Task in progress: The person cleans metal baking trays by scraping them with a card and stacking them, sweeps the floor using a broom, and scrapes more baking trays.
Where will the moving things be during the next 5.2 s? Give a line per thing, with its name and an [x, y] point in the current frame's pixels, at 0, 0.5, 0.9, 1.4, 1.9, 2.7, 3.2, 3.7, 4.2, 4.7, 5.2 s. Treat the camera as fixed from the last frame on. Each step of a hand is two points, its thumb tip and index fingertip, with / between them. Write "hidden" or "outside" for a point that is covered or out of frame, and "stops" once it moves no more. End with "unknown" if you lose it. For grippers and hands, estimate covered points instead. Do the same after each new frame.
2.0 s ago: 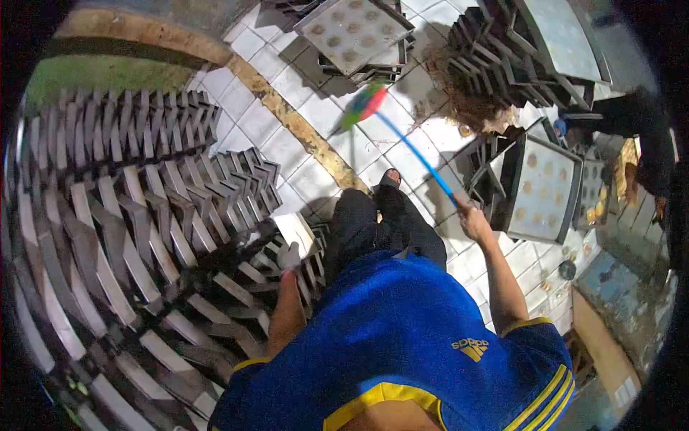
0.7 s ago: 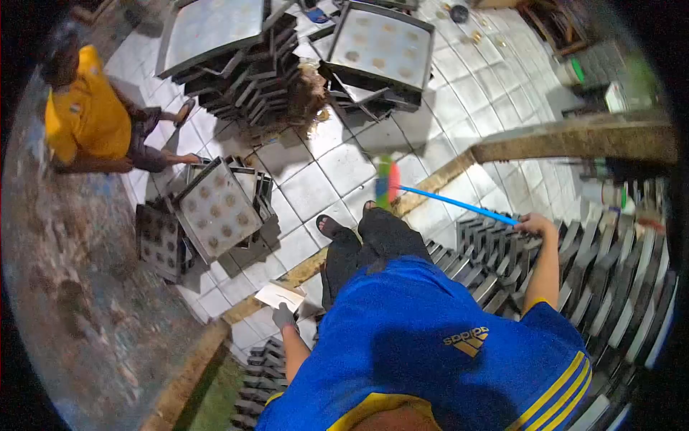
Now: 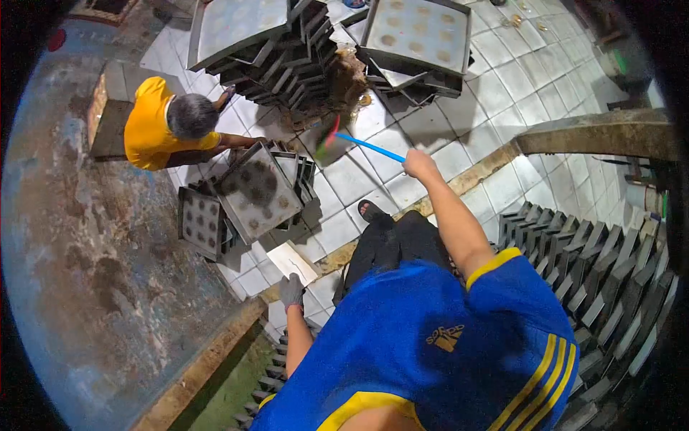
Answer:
broom with blue handle: [361, 143] [511, 156] [477, 125] [439, 109] [556, 109] [558, 15] outside outside outside outside outside
white scraper card: [292, 264] [339, 264] [375, 217] [403, 226] [430, 139] hidden hidden outside outside outside outside
left hand: [294, 274]/[296, 277] [342, 273]/[340, 277] [382, 230]/[379, 233] [407, 230]/[401, 241] [433, 144]/[430, 150] [490, 39]/[485, 40] outside outside outside outside outside
right hand: [412, 163]/[414, 164] [566, 176]/[571, 180] [509, 122]/[509, 125] [528, 112]/[526, 114] [612, 96]/[609, 91] [604, 21]/[603, 23] unknown

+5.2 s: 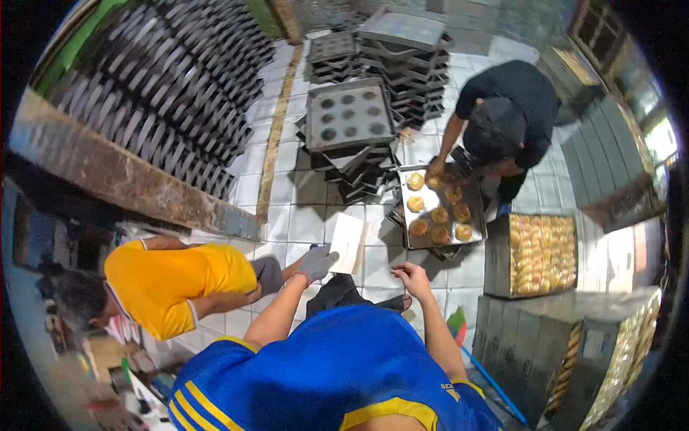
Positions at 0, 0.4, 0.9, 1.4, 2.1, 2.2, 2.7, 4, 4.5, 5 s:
white scraper card: [348, 244] [242, 231] [237, 150] [222, 89] [246, 51] [254, 47] [312, 42] [308, 25] [301, 27] [299, 28]
metal baking tray with dark brown spots: [354, 26] [354, 26] [354, 26] [354, 26] [354, 26] [354, 26] [354, 26] [354, 26] [350, 26] [296, 33]
left hand: [337, 255]/[335, 257] [239, 241]/[245, 242] [227, 159]/[235, 160] [212, 98]/[214, 102] [221, 57]/[221, 57] [227, 56]/[228, 56] [243, 45]/[244, 47] [318, 10]/[320, 14] [335, 23]/[336, 25] [277, 35]/[278, 38]
right hand: [398, 272]/[396, 269] [349, 182]/[351, 184] [245, 149]/[248, 154] [222, 86]/[228, 89] [245, 49]/[249, 53] [254, 45]/[257, 49] [312, 40]/[316, 44] [305, 24]/[306, 28] [301, 24]/[301, 28] [299, 26]/[299, 28]

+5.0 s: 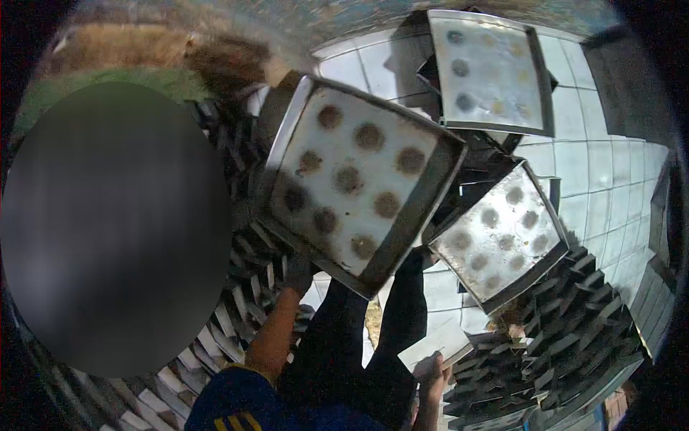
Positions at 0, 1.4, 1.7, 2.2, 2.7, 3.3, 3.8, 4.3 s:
white scraper card: [435, 348] [404, 302] [414, 308] [398, 336] [275, 354] outside outside outside
metal baking tray with dark brown spots: [351, 180] [326, 156] stops
metal baking tray with light brown spots: [500, 237] [500, 237] [502, 239] [465, 245] [325, 258] [274, 331] [288, 355] hidden
left hand: [303, 247]/[311, 244] [436, 120]/[435, 114] [494, 205]/[492, 189] [431, 258]/[431, 254] [240, 334]/[251, 325] [186, 404]/[191, 382] [174, 420]/[184, 391] outside
right hand: [440, 357]/[437, 356] [405, 308]/[403, 306] [416, 314]/[414, 310] [403, 342]/[400, 330] [299, 378]/[294, 365] outside outside outside

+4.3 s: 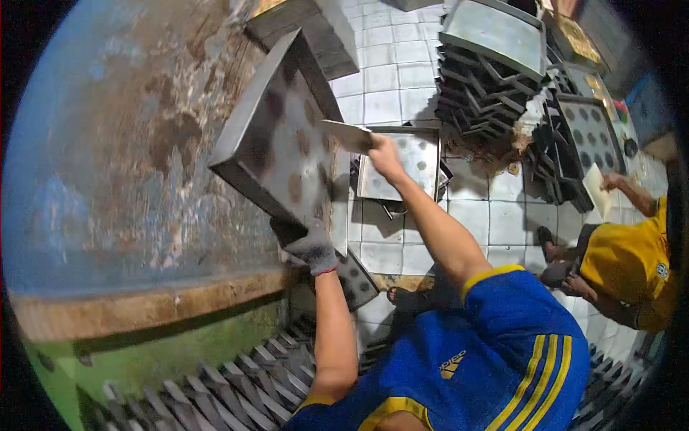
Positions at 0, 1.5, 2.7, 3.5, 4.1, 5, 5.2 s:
white scraper card: [348, 136] [401, 265] [379, 252] [340, 264] [241, 223] [221, 174] [224, 183]
metal baking tray with light brown spots: [285, 145] [325, 294] [326, 270] stops
left hand: [298, 217]/[270, 226] [340, 308]/[338, 304] [377, 256]/[378, 253] [334, 266]/[339, 267] [237, 223]/[237, 222] [218, 169]/[217, 169] [222, 177]/[225, 179]
right hand: [366, 149]/[354, 138] [403, 267]/[404, 258] [376, 250]/[382, 251] [342, 230]/[348, 231] [367, 191]/[373, 195] [316, 224]/[320, 226] [283, 220]/[288, 223]

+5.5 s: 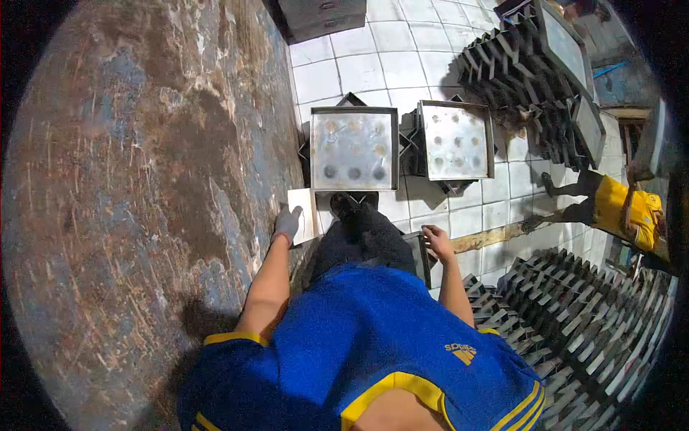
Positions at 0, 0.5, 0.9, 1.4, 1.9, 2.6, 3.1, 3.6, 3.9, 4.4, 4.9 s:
white scraper card: [304, 215] [307, 215] [306, 203] [297, 187] [384, 155] [416, 140] [403, 142] [447, 156] [454, 169] [412, 221] [394, 236]
metal baking tray with light brown spots: [418, 256] [418, 256] [418, 256] [418, 256] [418, 256] [418, 256] [418, 256] [418, 256] [418, 256] [418, 256] [459, 249]
left hand: [298, 206]/[292, 205] [303, 207]/[298, 207] [301, 197]/[291, 195] [298, 190]/[291, 193] [389, 146]/[383, 147] [423, 137]/[416, 134] [413, 139]/[407, 136] [452, 152]/[449, 149] [459, 163]/[455, 160] [416, 214]/[411, 212] [397, 230]/[394, 234]
right hand: [424, 230]/[421, 229] [425, 246]/[423, 246] [434, 237]/[430, 239] [418, 272]/[414, 273] [369, 356]/[374, 366] [375, 359]/[376, 367] [377, 362]/[376, 367] [376, 361]/[376, 366] [383, 348]/[381, 348] [430, 254]/[423, 254] [434, 256]/[428, 251]

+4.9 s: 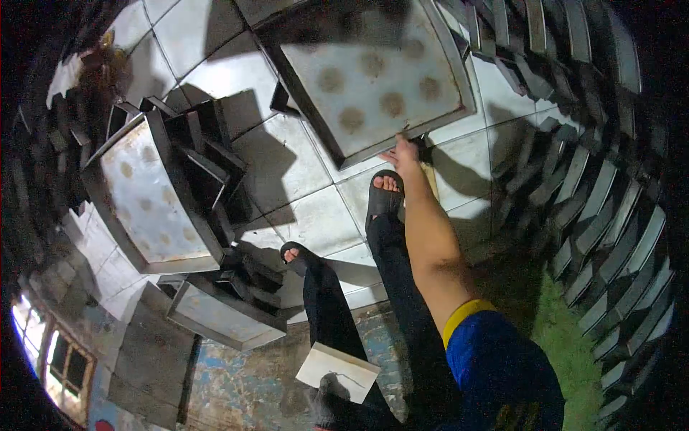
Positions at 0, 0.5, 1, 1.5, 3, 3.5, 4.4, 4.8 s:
white scraper card: [338, 373] [335, 364] [289, 359] [242, 359] [197, 323] [198, 307] [169, 415] [421, 401]
metal baking tray with light brown spots: [368, 67] [366, 83] hidden hidden hidden hidden hidden hidden
metal baking tray with black and yellow spots: [226, 315] [226, 315] [226, 315] [225, 310] [240, 335] [238, 331] [172, 406] [223, 232]
left hand: [324, 380]/[332, 382] [326, 373]/[335, 370] [270, 369]/[274, 357] [253, 344]/[255, 338] [264, 370]/[261, 364] [269, 373]/[264, 362] outside [205, 350]/[202, 334]
right hand: [396, 131]/[389, 138] [346, 182]/[352, 188] [287, 360]/[291, 348] [235, 363]/[241, 351] [199, 322]/[198, 320] [195, 306]/[192, 303] [174, 419]/[167, 412] [431, 406]/[427, 401]

